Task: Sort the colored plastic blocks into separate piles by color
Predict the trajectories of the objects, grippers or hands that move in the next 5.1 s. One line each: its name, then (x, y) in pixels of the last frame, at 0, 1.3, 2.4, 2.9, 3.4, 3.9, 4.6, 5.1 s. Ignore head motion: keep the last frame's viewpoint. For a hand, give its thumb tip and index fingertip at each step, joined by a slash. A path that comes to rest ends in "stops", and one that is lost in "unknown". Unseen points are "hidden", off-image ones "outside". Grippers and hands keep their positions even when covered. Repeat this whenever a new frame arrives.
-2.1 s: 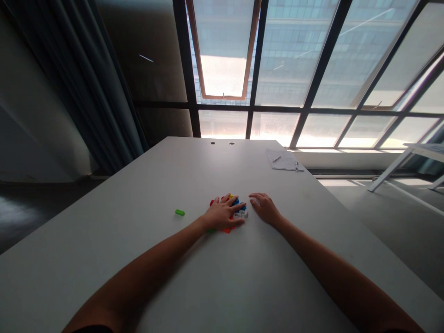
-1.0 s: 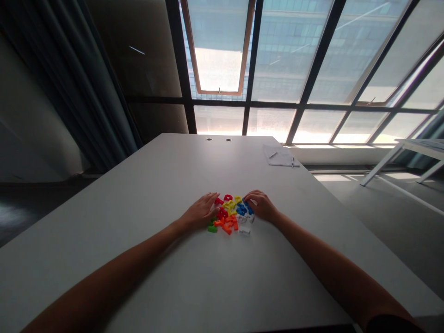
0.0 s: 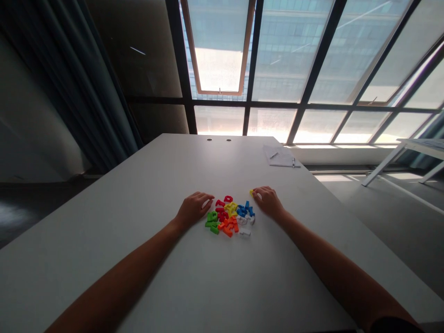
yellow plastic block: (253, 192) (257, 172) (245, 171) (240, 172) (237, 174) stops
yellow plastic block: hidden hidden hidden (232, 206) (231, 207) (244, 183) (243, 176) (241, 174)
right hand: (254, 193)/(252, 196) (252, 182)/(255, 174) (248, 181)/(244, 174) (238, 178)/(236, 176) (238, 206)/(235, 209) (248, 186)/(246, 185) (245, 182)/(245, 177) (244, 184)/(240, 183)

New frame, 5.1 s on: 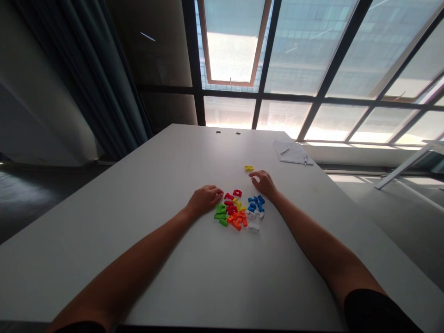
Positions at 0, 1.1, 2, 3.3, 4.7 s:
yellow plastic block: (237, 203) (249, 196) (245, 173) stops
yellow plastic block: (241, 208) (241, 208) (241, 208) (242, 204) (255, 175)
right hand: (253, 178)/(249, 177) (252, 194)/(250, 193) (250, 177)/(246, 177) (247, 206)/(243, 209) (257, 181)/(255, 175)

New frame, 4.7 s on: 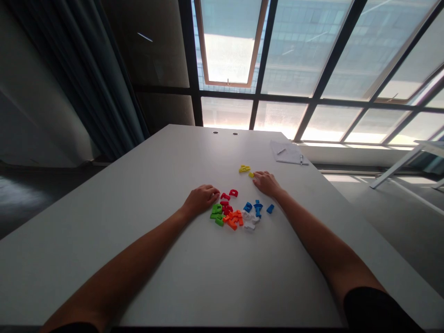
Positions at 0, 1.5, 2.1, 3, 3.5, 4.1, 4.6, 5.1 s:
blue plastic block: (257, 204) (257, 204) (257, 203) (265, 169) stops
blue plastic block: (270, 209) (270, 209) (270, 209) (270, 209) (270, 209) (271, 184) (271, 181) (273, 174)
right hand: (254, 181)/(252, 175) (255, 175)/(255, 168) (259, 200)/(257, 200) (264, 176)/(266, 170) (266, 202)/(258, 188) (272, 185)/(270, 186) (272, 182)/(274, 181) (274, 176)/(274, 175)

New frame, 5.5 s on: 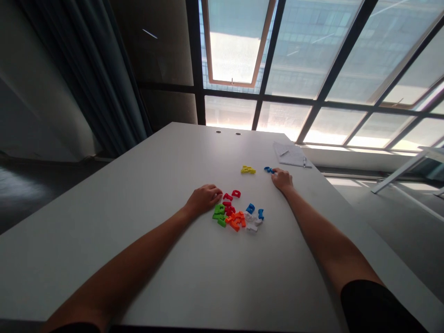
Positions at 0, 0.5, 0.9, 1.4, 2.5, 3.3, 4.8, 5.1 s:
blue plastic block: (250, 209) (250, 209) (250, 209) (250, 208) (267, 172) stops
blue plastic block: (261, 214) (261, 214) (261, 214) (261, 214) (261, 214) (261, 214) (276, 182) (277, 183)
right hand: (273, 175)/(272, 171) (270, 177)/(273, 167) (271, 176)/(273, 167) (252, 207)/(248, 206) (268, 177)/(268, 168) (264, 198)/(262, 198) (274, 184)/(276, 181) (274, 185)/(276, 183)

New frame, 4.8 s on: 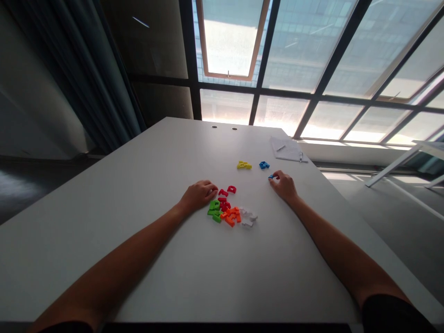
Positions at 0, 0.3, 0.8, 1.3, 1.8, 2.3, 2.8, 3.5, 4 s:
blue plastic block: (272, 177) (273, 178) (270, 177) (267, 168) (267, 168) (267, 168) hidden hidden hidden
red plastic block: (232, 190) (232, 190) (232, 190) (232, 190) (232, 190) (232, 188) (225, 167) (219, 162) (219, 162)
red plastic block: (223, 192) (223, 192) (223, 192) (223, 192) (223, 192) (223, 192) (223, 192) (222, 194) (219, 178)
left hand: (216, 191)/(217, 192) (216, 191)/(217, 192) (216, 191)/(217, 192) (216, 191)/(217, 192) (216, 191)/(217, 192) (216, 191)/(217, 192) (216, 191)/(217, 191) (215, 193)/(224, 190) (216, 184)/(220, 179)
right hand: (270, 179)/(272, 176) (270, 180)/(272, 178) (270, 181)/(270, 177) (267, 177)/(266, 171) (265, 178)/(263, 174) (241, 192)/(231, 188) (226, 174)/(224, 169) (230, 181)/(225, 183) (244, 187)/(239, 188)

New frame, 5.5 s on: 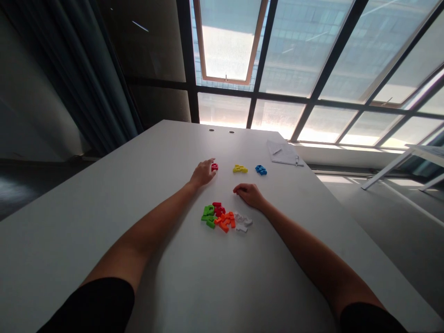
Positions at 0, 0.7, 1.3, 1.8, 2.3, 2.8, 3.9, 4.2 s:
red plastic block: (217, 205) (220, 197) (219, 174) (218, 171) (216, 170) (216, 170) hidden hidden
red plastic block: (220, 211) (220, 211) (220, 211) (220, 211) (220, 211) (220, 208) (215, 171) (214, 171)
left hand: (214, 171)/(216, 161) (203, 193)/(207, 192) stops
right hand: (239, 191)/(234, 193) (229, 197)/(220, 197) (224, 178)/(222, 179) (222, 175)/(221, 175) (222, 177)/(219, 171) (223, 205)/(219, 207) (214, 173)/(214, 173) (215, 173)/(215, 171)

